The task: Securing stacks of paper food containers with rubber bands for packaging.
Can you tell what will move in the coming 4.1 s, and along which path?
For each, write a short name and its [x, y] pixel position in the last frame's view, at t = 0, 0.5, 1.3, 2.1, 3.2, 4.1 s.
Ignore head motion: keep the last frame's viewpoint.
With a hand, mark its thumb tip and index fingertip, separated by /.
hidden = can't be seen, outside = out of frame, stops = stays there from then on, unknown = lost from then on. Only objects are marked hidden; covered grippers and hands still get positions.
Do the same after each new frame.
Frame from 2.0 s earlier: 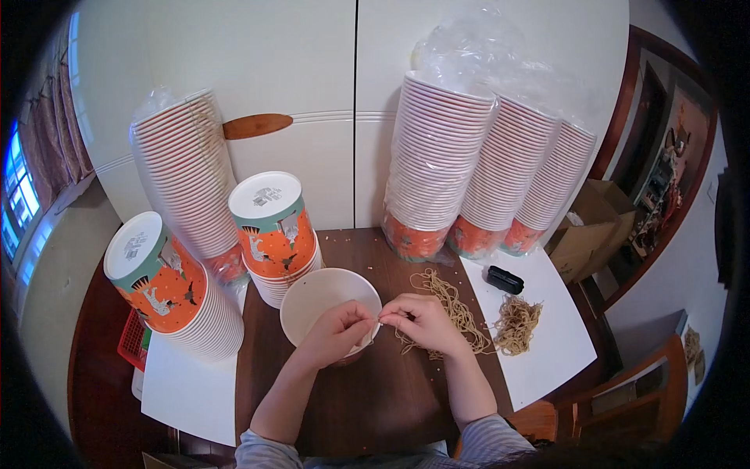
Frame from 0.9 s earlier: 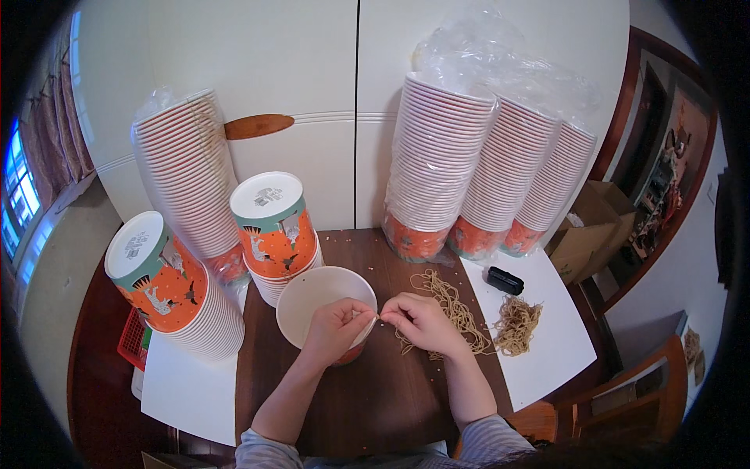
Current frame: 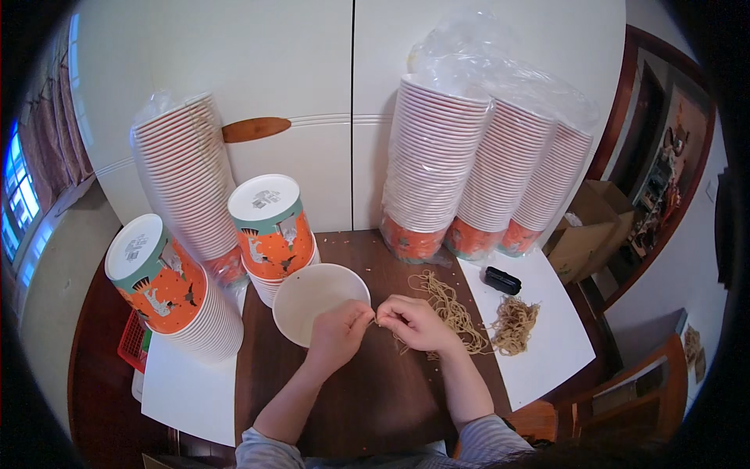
open paper bucket with white interior: [320, 305] [322, 312] [338, 326] [341, 329] [353, 325] [345, 349]
length of tan twine: [374, 322] [362, 370] [363, 402] [364, 417] [357, 423] [424, 400]
left hand: [370, 315]/[367, 314] [365, 392]/[366, 387] [368, 423]/[368, 421] [360, 387]/[360, 386] [352, 375]/[353, 380] [290, 366]/[298, 368]
right hand: [382, 324]/[383, 319] [381, 389]/[379, 383] [374, 431]/[373, 426] [375, 443]/[372, 439] [373, 466]/[369, 460] [486, 394]/[480, 387]

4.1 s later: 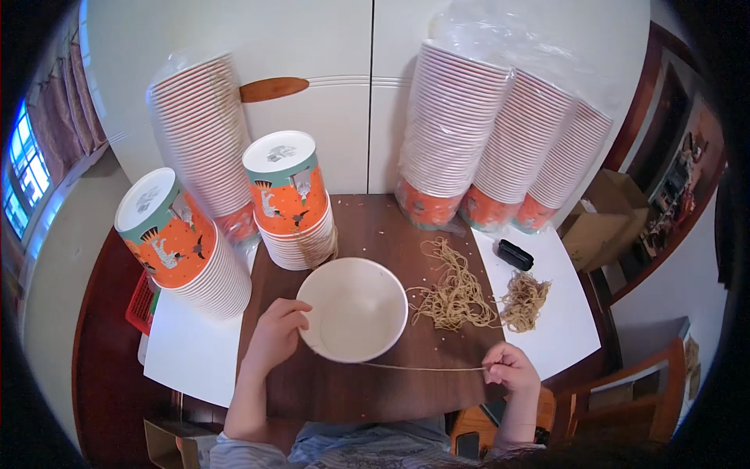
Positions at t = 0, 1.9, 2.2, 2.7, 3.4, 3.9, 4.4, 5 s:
open paper bucket with white interior: [352, 310] [347, 336] [347, 335] [347, 336] [344, 336] [343, 337] [349, 341] [349, 341]
length of tan twine: [428, 369] [389, 344] [387, 345] [386, 348] [384, 349] [378, 349] [376, 350] [394, 325]
left hand: [295, 325]/[302, 327] [368, 339]/[371, 319] [367, 338]/[371, 314] [366, 341]/[370, 316] [369, 322]/[364, 317] [379, 313]/[373, 310] [384, 300]/[388, 307] [382, 294]/[390, 279]
right hand: [491, 369]/[485, 361] [407, 301]/[402, 297] [405, 304]/[401, 303] [401, 310]/[398, 310] [398, 312]/[393, 312] [397, 314]/[390, 303] [404, 318]/[398, 298] [417, 324]/[399, 323]

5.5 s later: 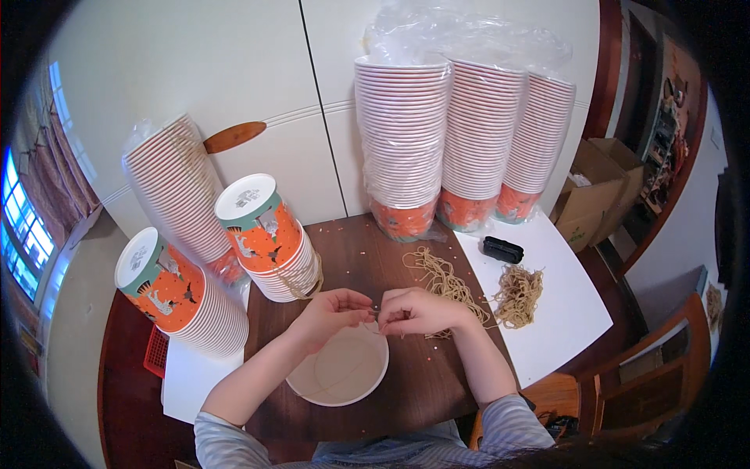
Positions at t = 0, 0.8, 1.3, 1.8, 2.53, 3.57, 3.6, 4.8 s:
length of tan twine: [371, 334] [358, 346] [359, 344] [351, 349] [353, 342] [341, 356] [341, 357] [353, 353]
left hand: [366, 314]/[368, 302] [378, 321]/[379, 314] [373, 314]/[371, 312] [368, 321]/[367, 314] [364, 312]/[356, 308] [368, 328]/[369, 327] [369, 329]/[369, 328] [367, 321]/[365, 314]
right hand: [386, 333]/[383, 328] [374, 310]/[371, 303] [388, 322]/[388, 315] [379, 334]/[377, 326] [376, 318]/[376, 309] [373, 316]/[378, 305] stops

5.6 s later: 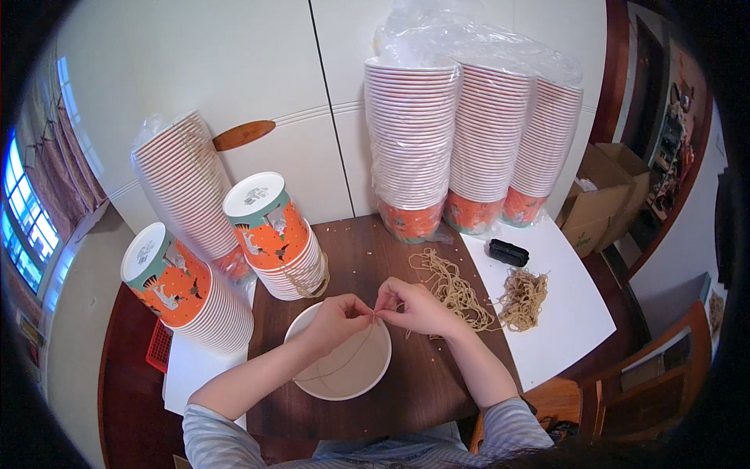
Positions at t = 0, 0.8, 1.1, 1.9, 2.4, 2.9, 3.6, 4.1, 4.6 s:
length of tan twine: [355, 354] [352, 353] [352, 353] [330, 349] [328, 359] [364, 319] [366, 315] [348, 345] [350, 344]
left hand: [373, 319]/[370, 316] [371, 319]/[364, 306] [373, 319]/[367, 307] [363, 312]/[364, 314] [360, 307]/[355, 298] [376, 325]/[373, 316] [375, 313]/[375, 310] [373, 316]/[356, 307] [371, 318]/[362, 314]

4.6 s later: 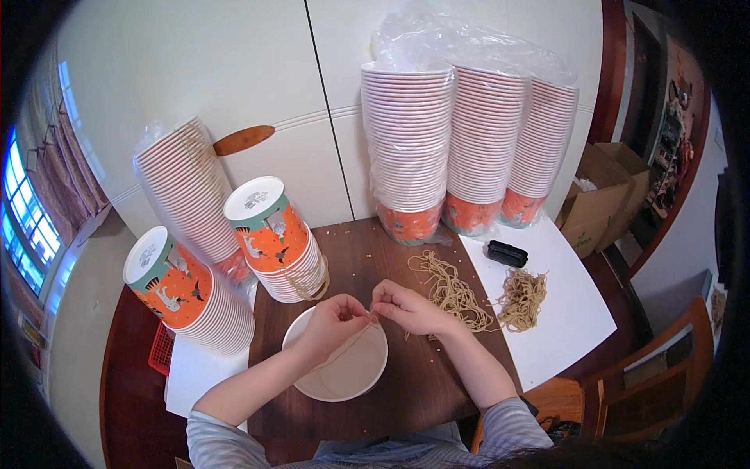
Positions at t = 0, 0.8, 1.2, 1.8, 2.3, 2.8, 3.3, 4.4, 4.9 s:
open paper bucket with white interior: [335, 354] [335, 354] [336, 352] [334, 353] [333, 353] [331, 354] [339, 350] [349, 350] [352, 343]
length of tan twine: [349, 345] [349, 333] [372, 317] [365, 320] [366, 320] [360, 328] [368, 317] [330, 321] [326, 308]
left hand: [370, 319]/[361, 315] [362, 315]/[354, 311] [371, 319]/[372, 317] [368, 313]/[368, 315] [368, 311]/[367, 313] [363, 312]/[362, 315] [363, 322]/[364, 313] [336, 314]/[339, 318] [317, 311]/[320, 312]
right hand: [375, 306]/[375, 303] [372, 307]/[374, 303] [373, 305]/[375, 303] [373, 306]/[375, 302] [374, 307]/[375, 304] [375, 315]/[376, 313] [377, 307]/[375, 299] [378, 318]/[374, 312] [390, 308]/[389, 305]

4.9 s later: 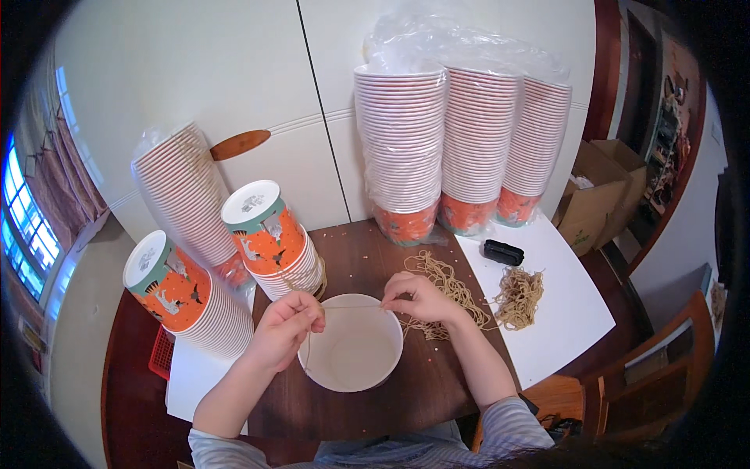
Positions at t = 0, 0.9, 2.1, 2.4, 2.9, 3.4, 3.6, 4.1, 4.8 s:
open paper bucket with white interior: [349, 344] [285, 328] [288, 332] [279, 317] [281, 315] [284, 317] [285, 318] [286, 318] [303, 308]
length of tan twine: [322, 308] [254, 327] [309, 375] [302, 355] [301, 351] [306, 355] [309, 358] [311, 355] [318, 351]
left hand: [313, 311]/[316, 313] [264, 360]/[261, 354] [316, 386]/[311, 380] [311, 373]/[300, 362] [298, 354]/[295, 357] [310, 365]/[306, 365] [305, 364]/[300, 360] [308, 358]/[310, 357] [313, 356]/[312, 357]
right hand: [387, 308]/[385, 305] [333, 370]/[326, 365] [320, 374]/[314, 371] [317, 373]/[312, 371] [319, 373]/[314, 372] [314, 360]/[312, 354] [318, 360]/[315, 357] [318, 367]/[317, 364] [321, 368]/[321, 368]

